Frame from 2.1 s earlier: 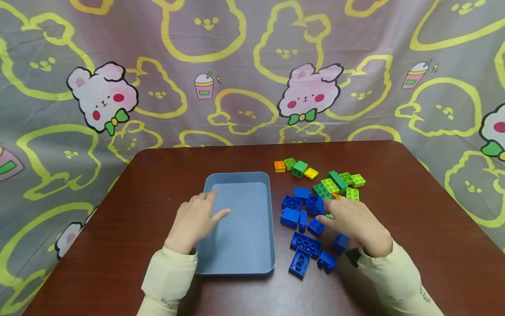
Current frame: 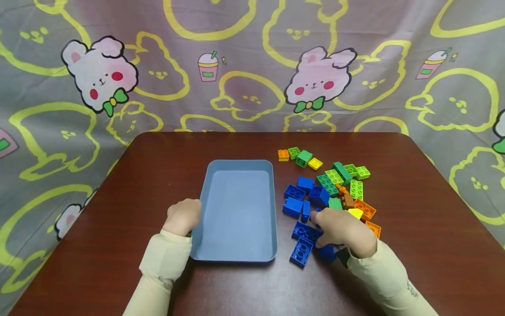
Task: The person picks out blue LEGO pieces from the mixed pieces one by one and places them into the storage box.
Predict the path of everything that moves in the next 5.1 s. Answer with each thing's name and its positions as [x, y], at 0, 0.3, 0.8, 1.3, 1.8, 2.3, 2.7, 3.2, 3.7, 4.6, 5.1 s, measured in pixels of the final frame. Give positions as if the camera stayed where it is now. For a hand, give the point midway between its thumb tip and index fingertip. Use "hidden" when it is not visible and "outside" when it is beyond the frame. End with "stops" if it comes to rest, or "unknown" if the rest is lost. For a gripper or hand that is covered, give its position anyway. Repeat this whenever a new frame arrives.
long blue 2x4 LEGO brick: [307, 234] [307, 234] [306, 233] [306, 233] [306, 232] [308, 227] [304, 225] [301, 227] [288, 224] [249, 240] [242, 244]
right hand: [315, 239] [314, 241] [314, 242] [313, 240] [314, 237] [314, 230] [314, 232] [311, 234] [299, 232] [262, 244] [254, 245]

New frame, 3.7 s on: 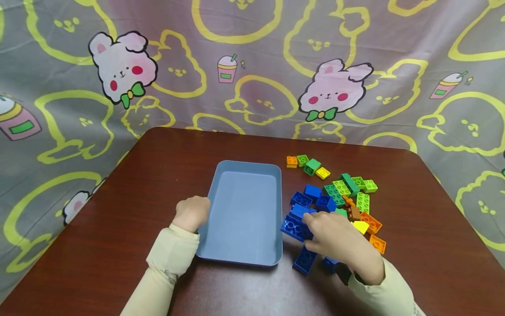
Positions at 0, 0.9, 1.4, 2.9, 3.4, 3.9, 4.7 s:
long blue 2x4 LEGO brick: [297, 229] [258, 242] [250, 245] [242, 253] stops
right hand: [307, 238] [270, 247] [261, 247] [252, 252] [254, 253] [258, 248] [271, 241]

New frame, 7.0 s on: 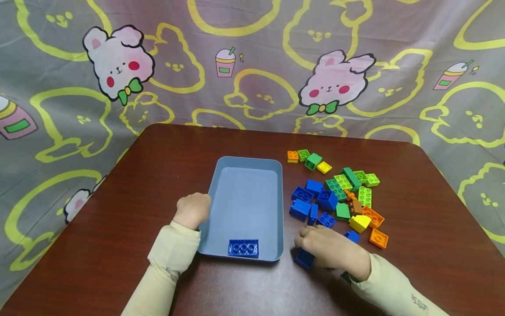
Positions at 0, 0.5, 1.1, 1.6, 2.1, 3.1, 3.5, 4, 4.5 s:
medium blue 2x3 LEGO brick: [305, 256] [305, 255] [300, 249] [299, 246] [296, 242] [285, 233] [278, 231] [271, 229] [267, 228]
right hand: [309, 255] [308, 254] [305, 250] [303, 247] [299, 245] [287, 237] [279, 235] [272, 235] [268, 234]

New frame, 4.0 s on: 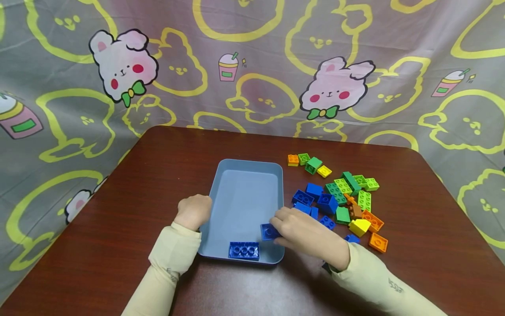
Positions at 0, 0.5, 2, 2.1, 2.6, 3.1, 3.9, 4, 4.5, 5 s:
medium blue 2x3 LEGO brick: [272, 231] [269, 230] [257, 228] [256, 228] [253, 228] [246, 228] [245, 232] stops
right hand: [273, 237] [269, 236] [258, 233] [257, 233] [252, 232] [246, 232] [245, 236] stops

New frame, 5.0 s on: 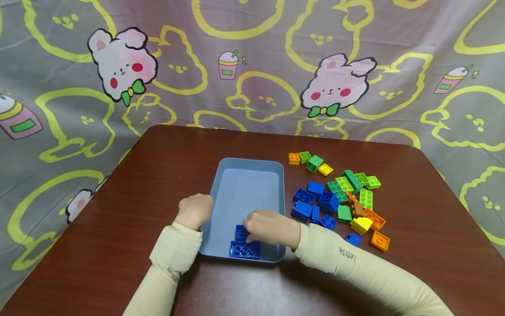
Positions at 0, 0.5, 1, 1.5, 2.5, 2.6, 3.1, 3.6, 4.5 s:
right hand: [246, 239] [247, 239] [249, 233] [266, 224] [305, 226] [308, 228] [318, 234] [320, 236] [325, 230]

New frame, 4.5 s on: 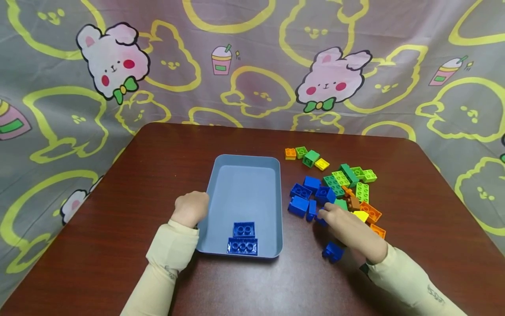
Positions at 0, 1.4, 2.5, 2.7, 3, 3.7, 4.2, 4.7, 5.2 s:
small blue 2x2 LEGO brick: [324, 218] [323, 213] [304, 203] [295, 200] [282, 197] [259, 198] [250, 204] [245, 210] [244, 213]
right hand: [322, 225] [323, 221] [304, 210] [295, 208] [284, 206] [259, 207] [251, 211] [247, 216] [246, 219]

